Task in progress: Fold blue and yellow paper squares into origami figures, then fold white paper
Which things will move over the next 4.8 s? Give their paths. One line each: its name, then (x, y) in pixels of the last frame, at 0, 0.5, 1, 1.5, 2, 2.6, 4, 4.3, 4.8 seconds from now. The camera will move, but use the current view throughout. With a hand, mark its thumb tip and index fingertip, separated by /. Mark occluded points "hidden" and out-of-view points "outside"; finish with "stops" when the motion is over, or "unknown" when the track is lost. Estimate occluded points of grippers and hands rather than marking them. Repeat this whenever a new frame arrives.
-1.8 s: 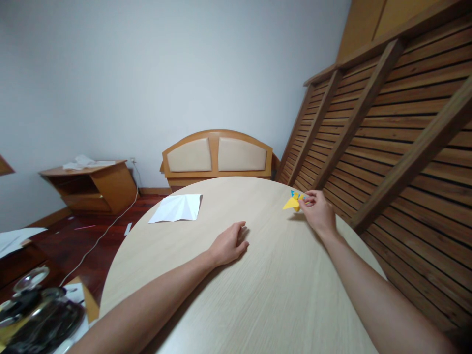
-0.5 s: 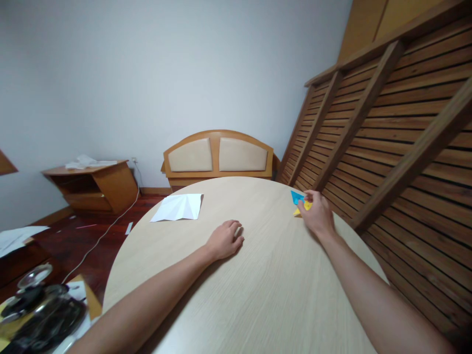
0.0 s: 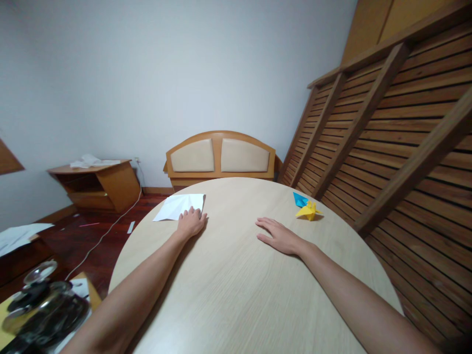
white paper sheet: (180, 206) (243, 234) (248, 246) (251, 254) (255, 260) (251, 262) (235, 269) (235, 263) (238, 250)
left hand: (206, 214)/(200, 213) (262, 262)/(267, 262) (243, 241)/(238, 224) (242, 237)/(242, 225) (234, 232)/(234, 225) (228, 232)/(228, 231) (238, 220)/(232, 225) (229, 213)/(227, 212) (254, 249)/(247, 230)
right hand: (257, 236)/(254, 225) (262, 223)/(259, 211) (256, 233)/(252, 222) (246, 238)/(246, 224) (247, 253)/(238, 235) (244, 252)/(237, 234) (245, 239)/(247, 239) (249, 234)/(252, 235) (261, 226)/(258, 217)

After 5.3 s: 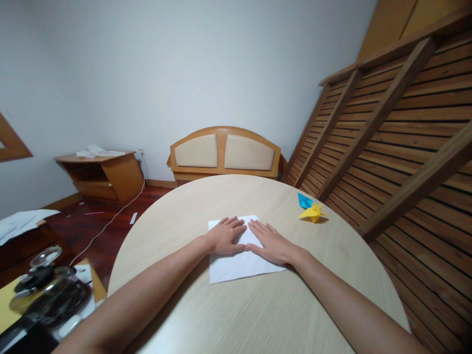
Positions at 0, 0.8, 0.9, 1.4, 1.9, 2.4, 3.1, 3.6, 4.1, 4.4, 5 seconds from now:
white paper sheet: (242, 247) (239, 231) (239, 230) (239, 223) (243, 220) (242, 218) (243, 220) (245, 221) (249, 225) stops
left hand: (249, 250)/(249, 227) (235, 236)/(239, 218) (235, 235)/(243, 222) (240, 236)/(245, 231) (244, 245)/(248, 238) (243, 232)/(237, 239) (239, 230)/(233, 235) (235, 231)/(240, 235) (245, 242)/(245, 231) (246, 245)/(248, 229) (244, 241)/(245, 226)
right hand: (247, 246)/(247, 224) (253, 242)/(255, 221) (252, 242)/(252, 223) (251, 261)/(244, 229) (257, 255)/(250, 227) (258, 234)/(255, 232) (260, 232)/(254, 227) (257, 241)/(252, 238) (257, 247)/(250, 243) (258, 249)/(250, 242) (278, 235)/(262, 229)

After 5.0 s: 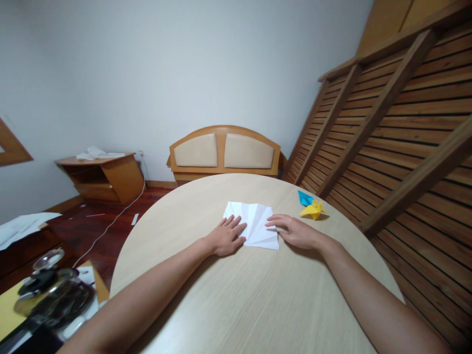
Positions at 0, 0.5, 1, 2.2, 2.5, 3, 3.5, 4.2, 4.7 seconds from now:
left hand: (246, 239)/(247, 225) (245, 243)/(248, 225) (247, 251)/(253, 230) (249, 246)/(257, 235) (249, 246)/(255, 234) (251, 247)/(256, 234) (251, 246)/(255, 232) (253, 247)/(255, 233) (250, 241)/(253, 236)
right hand: (281, 233)/(264, 227) (275, 236)/(268, 236) (263, 226)/(267, 233) (256, 237)/(254, 225) (250, 249)/(250, 220) (270, 226)/(271, 212) (255, 235)/(255, 220) (254, 245)/(252, 222) (261, 234)/(254, 228)

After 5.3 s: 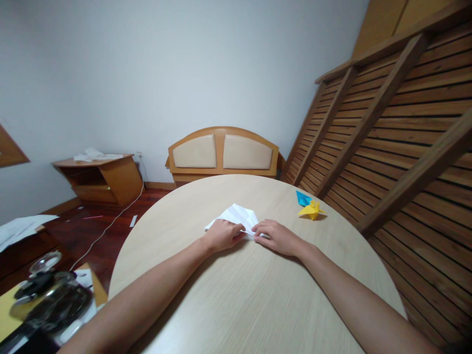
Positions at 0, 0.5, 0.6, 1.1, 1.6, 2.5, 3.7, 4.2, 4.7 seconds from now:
white paper sheet: (235, 221) (238, 222) (240, 222) (240, 216) (242, 216) (244, 222) (246, 224) stops
left hand: (242, 235)/(241, 234) (239, 231)/(242, 225) (238, 229)/(241, 224) (245, 232)/(246, 235) (230, 221)/(230, 218) (237, 231)/(236, 218) (248, 254)/(249, 224) (248, 255)/(247, 223) (247, 257)/(252, 228)
right hand: (254, 239)/(253, 241) (255, 238)/(249, 238) (255, 239)/(249, 238) (259, 233)/(252, 230) (255, 241)/(245, 234) (249, 260)/(237, 247) (249, 251)/(242, 233) (251, 239)/(244, 227) (257, 246)/(249, 227)

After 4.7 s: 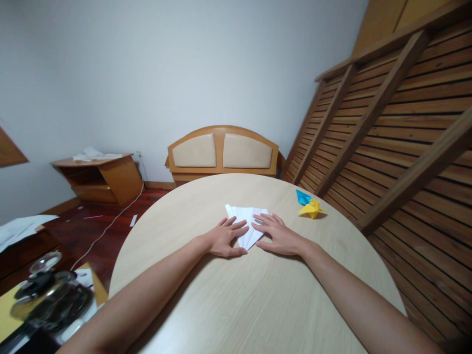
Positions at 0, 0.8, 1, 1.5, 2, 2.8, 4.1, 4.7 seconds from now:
right hand: (257, 245)/(249, 226) (254, 239)/(252, 242) (254, 238)/(253, 242) (251, 239)/(247, 229) (252, 236)/(249, 222) (250, 242)/(250, 223) (252, 254)/(252, 221) (255, 232)/(257, 216)

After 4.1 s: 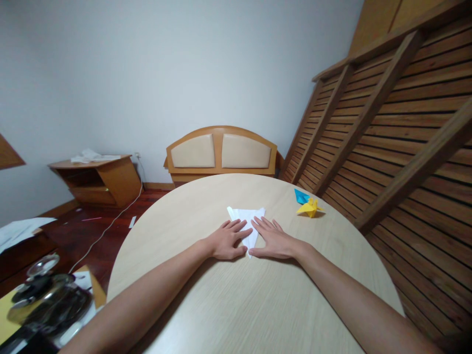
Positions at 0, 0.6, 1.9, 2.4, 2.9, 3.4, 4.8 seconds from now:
white paper sheet: (247, 225) (247, 226) (228, 220) (232, 223) (232, 223) (234, 224) (242, 233)
left hand: (246, 251)/(253, 230) (247, 251)/(254, 230) (241, 232)/(243, 233) (245, 238)/(247, 237) (245, 238)/(248, 238) (246, 239)/(245, 239) (240, 235)/(241, 236)
right hand: (250, 253)/(250, 221) (254, 232)/(256, 216) (253, 235)/(246, 229) (259, 227)/(262, 229) (256, 230)/(258, 231) (256, 232)/(254, 234) (263, 239)/(252, 232)

